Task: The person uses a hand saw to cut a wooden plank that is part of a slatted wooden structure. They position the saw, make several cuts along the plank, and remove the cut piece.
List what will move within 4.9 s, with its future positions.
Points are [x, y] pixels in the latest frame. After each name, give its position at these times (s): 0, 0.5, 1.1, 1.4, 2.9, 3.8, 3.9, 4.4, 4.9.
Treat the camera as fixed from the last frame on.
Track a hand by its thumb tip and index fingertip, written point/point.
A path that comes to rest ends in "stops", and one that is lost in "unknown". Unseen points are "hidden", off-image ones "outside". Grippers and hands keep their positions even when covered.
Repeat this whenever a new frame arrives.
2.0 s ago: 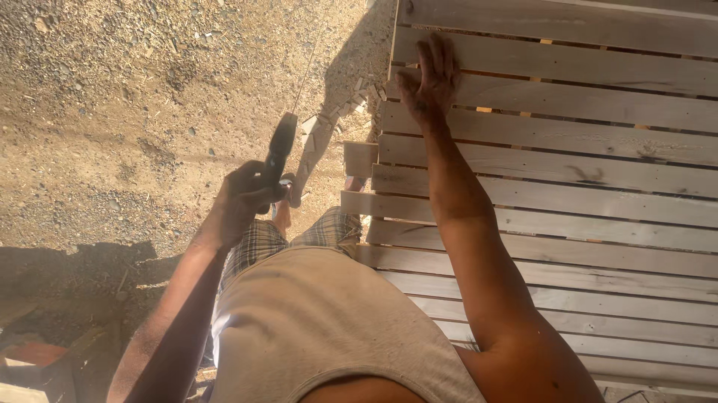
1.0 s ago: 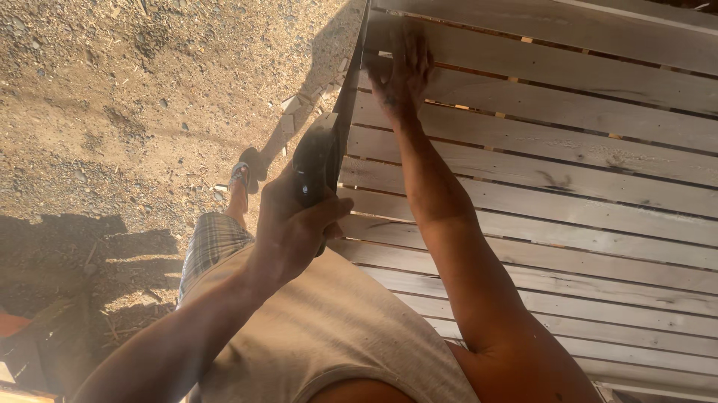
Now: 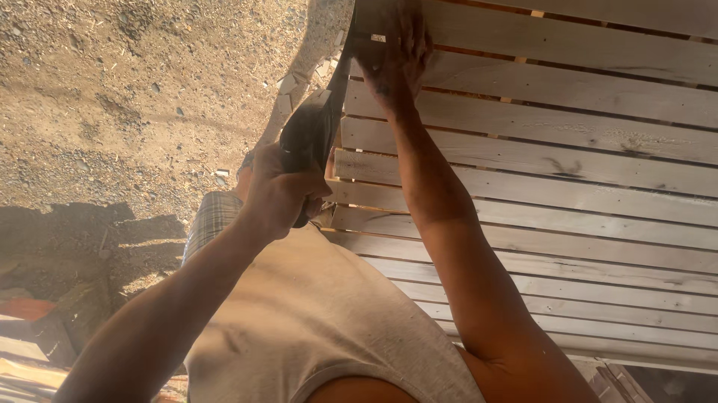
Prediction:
hand saw with black handle: [325, 103] [309, 154] [346, 66] [337, 96] [310, 165] [335, 90] [319, 107] [306, 188] [316, 165]
left hand: [320, 202]/[313, 201] [320, 201]/[317, 193] [332, 161]/[327, 163] [335, 171]/[328, 175] [309, 218]/[307, 209] [327, 184]/[324, 182] [323, 195]/[318, 193] [316, 221]/[318, 207] [321, 220]/[325, 196]
right hand: [353, 53]/[390, 9] [356, 58]/[391, 19] [361, 55]/[394, 15] [363, 60]/[394, 21] [362, 55]/[388, 17] [359, 63]/[386, 26] [359, 67]/[383, 31] [353, 83]/[385, 45] [353, 81]/[386, 46]

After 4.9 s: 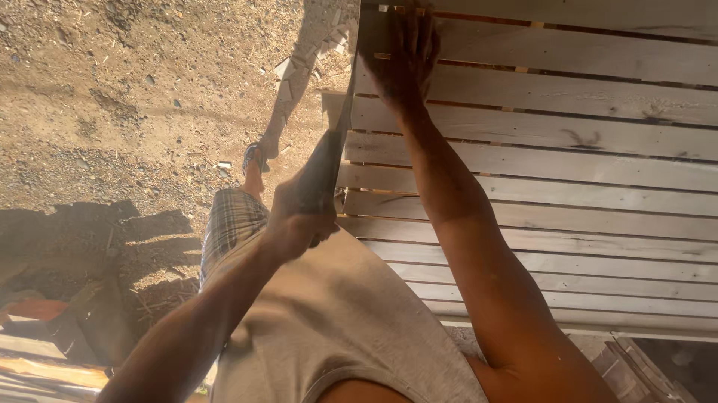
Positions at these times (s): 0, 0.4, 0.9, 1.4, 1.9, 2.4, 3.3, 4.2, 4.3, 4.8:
hand saw with black handle: [333, 138] [340, 112] [320, 161] [340, 123] [331, 105] [317, 179] [344, 94] [336, 104] [320, 192] [321, 183]
left hand: [340, 196]/[343, 171] [341, 183]/[339, 175] [317, 249]/[316, 231] [326, 211]/[320, 214] [327, 205]/[320, 210] [320, 209]/[327, 195] [360, 179]/[352, 169] [331, 200]/[332, 189] [316, 242]/[325, 224] [329, 229]/[334, 210]
right hand: [364, 52]/[399, 12] [363, 56]/[400, 15] [361, 47]/[397, 6] [361, 47]/[398, 6] [364, 46]/[400, 5] [362, 40]/outside [359, 49]/[398, 8] [354, 41]/outside [359, 45]/[395, 2] [366, 62]/[399, 26]

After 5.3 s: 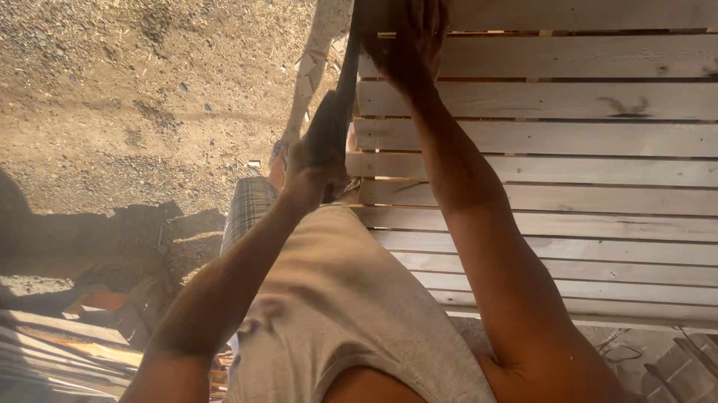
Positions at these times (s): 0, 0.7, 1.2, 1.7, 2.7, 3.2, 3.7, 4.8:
hand saw with black handle: [337, 101] [346, 64] [334, 80] [343, 86] [358, 109] [352, 94] [346, 80] [340, 210]
left hand: [342, 178]/[340, 169] [368, 114]/[359, 103] [362, 114]/[355, 109] [367, 117]/[364, 105] [399, 76]/[386, 87] unknown
right hand: [360, 44]/outside [440, 237]/[467, 230] [428, 261]/[456, 257] [426, 258]/[455, 256] [434, 257]/[459, 256] [434, 259]/[461, 255] [436, 224]/[461, 217] unknown

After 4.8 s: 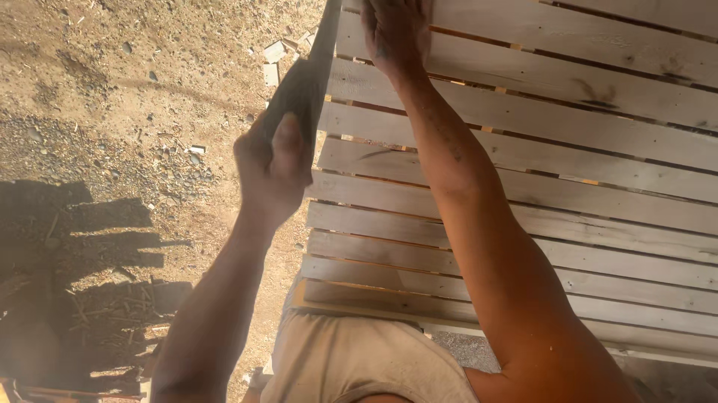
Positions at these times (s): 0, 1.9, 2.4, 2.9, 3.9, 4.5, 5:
hand saw with black handle: [309, 69] [283, 172] [312, 42] [283, 33] [292, 142] [312, 28] [299, 95]
left hand: [289, 136]/[303, 133] [269, 184]/[275, 130] [309, 77]/[315, 88] [308, 11]/[318, 23] [295, 135]/[300, 115] [324, 66]/[320, 65] [301, 140]/[306, 128]

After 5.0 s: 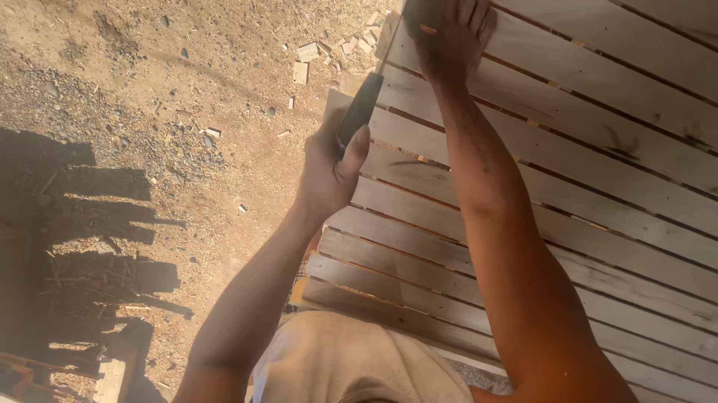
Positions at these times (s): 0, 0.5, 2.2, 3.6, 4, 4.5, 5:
hand saw with black handle: [372, 81] [348, 164] [370, 49] [371, 26] [384, 61] [393, 66] [392, 32]
left hand: [369, 123]/[367, 115] [363, 152]/[363, 134] [350, 100]/[357, 114] [364, 91]/[363, 101] [371, 99]/[371, 108] [385, 96]/[385, 94] [384, 86]/[383, 91]

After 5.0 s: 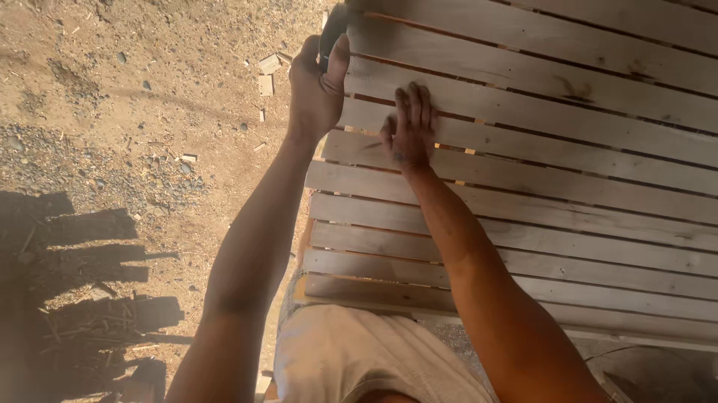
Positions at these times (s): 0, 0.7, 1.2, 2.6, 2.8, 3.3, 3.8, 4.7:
hand saw with black handle: [339, 15] [306, 177] [315, 159] [314, 191] [347, 52] [340, 65] [342, 60] [336, 94]
left hand: [340, 65]/[342, 74] [309, 203]/[308, 173] [316, 197]/[315, 171] [309, 222]/[312, 180] [339, 92]/[339, 101] [336, 120]/[337, 123] [346, 98]/[344, 91] [323, 153]/[326, 143]
right hand: [392, 121]/[403, 91] [389, 135]/[401, 105] [393, 139]/[405, 109] [397, 133]/[407, 104] [391, 131]/[402, 101] [396, 139]/[406, 110] [392, 129]/[403, 101] [392, 133]/[402, 104]

